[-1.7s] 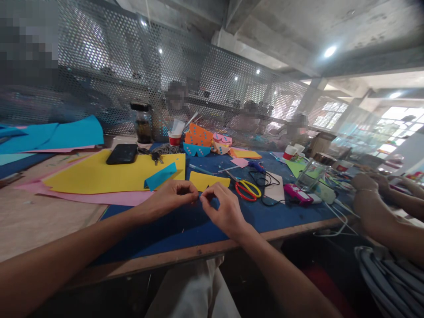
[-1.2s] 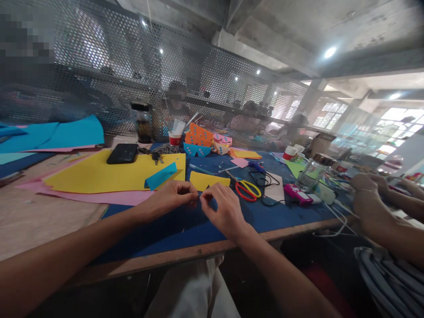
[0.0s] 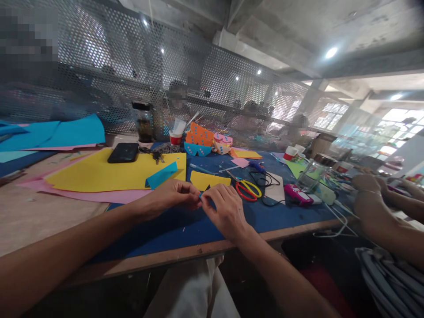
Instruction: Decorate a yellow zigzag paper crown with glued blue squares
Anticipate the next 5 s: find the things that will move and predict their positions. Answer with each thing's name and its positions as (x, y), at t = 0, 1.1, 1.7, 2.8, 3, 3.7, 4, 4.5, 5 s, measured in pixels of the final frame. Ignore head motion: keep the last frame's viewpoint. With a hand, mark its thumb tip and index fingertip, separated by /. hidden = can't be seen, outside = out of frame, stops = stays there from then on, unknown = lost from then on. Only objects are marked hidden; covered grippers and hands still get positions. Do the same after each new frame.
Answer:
right hand: (204, 196)/(204, 201) (202, 199)/(203, 201) (205, 194)/(200, 191) (203, 195)/(200, 196) (205, 193)/(202, 194) (205, 194)/(205, 198) stops

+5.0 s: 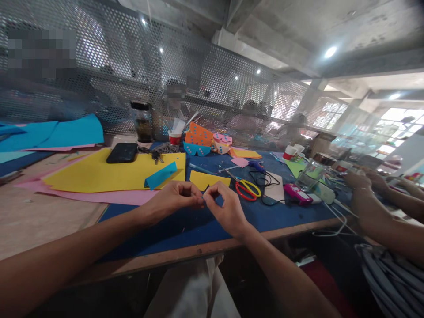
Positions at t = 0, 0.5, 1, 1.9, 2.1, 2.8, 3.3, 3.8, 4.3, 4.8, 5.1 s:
left hand: (207, 201)/(201, 202) (205, 201)/(199, 202) (206, 203)/(198, 205) (204, 200)/(197, 201) (204, 203)/(198, 203) (204, 201)/(197, 202) (205, 202)/(198, 202) (205, 200)/(200, 199) (201, 193)/(199, 197) (202, 197)/(198, 195) (203, 200)/(200, 195)

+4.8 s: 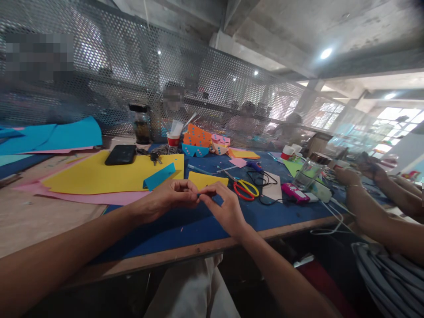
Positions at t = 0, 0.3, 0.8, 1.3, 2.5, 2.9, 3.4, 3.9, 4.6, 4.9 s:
small blue paper piece: (198, 196) (199, 196) (199, 196) (199, 196) (199, 198) (199, 198) (199, 198) (198, 196) (194, 189) (194, 187)
red and yellow scissors: (239, 185) (239, 185) (239, 185) (239, 185) (239, 185) (239, 185) (239, 185) (239, 185) (239, 183) (230, 183)
left hand: (199, 197)/(196, 196) (201, 200)/(198, 195) (202, 200)/(198, 198) (201, 198)/(197, 199) (201, 201)/(196, 202) (200, 199)/(198, 201) (199, 198)/(196, 203) (198, 195)/(193, 200) (196, 189)/(191, 193) (196, 187)/(191, 191)
right hand: (201, 196)/(199, 195) (202, 195)/(200, 195) (202, 196)/(202, 198) (203, 195)/(203, 198) (202, 197)/(203, 201) (202, 197)/(204, 200) (197, 201)/(198, 198) (221, 183)/(219, 181) (243, 187)/(246, 187) unknown

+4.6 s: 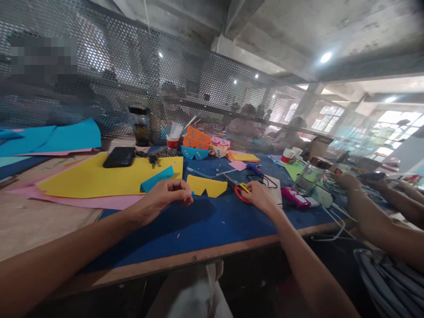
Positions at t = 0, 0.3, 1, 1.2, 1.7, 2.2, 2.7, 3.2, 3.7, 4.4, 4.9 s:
small blue paper piece: (192, 193) (192, 191) (171, 169) (165, 168) stops
red and yellow scissors: (238, 186) (229, 187) (196, 187) (187, 186) (188, 189) (188, 191) stops
left hand: (194, 194)/(189, 198) (193, 192)/(188, 196) (173, 167)/(168, 172) (167, 165)/(161, 171) (171, 169)/(166, 176) (171, 170)/(166, 175) (171, 170)/(165, 176) stops

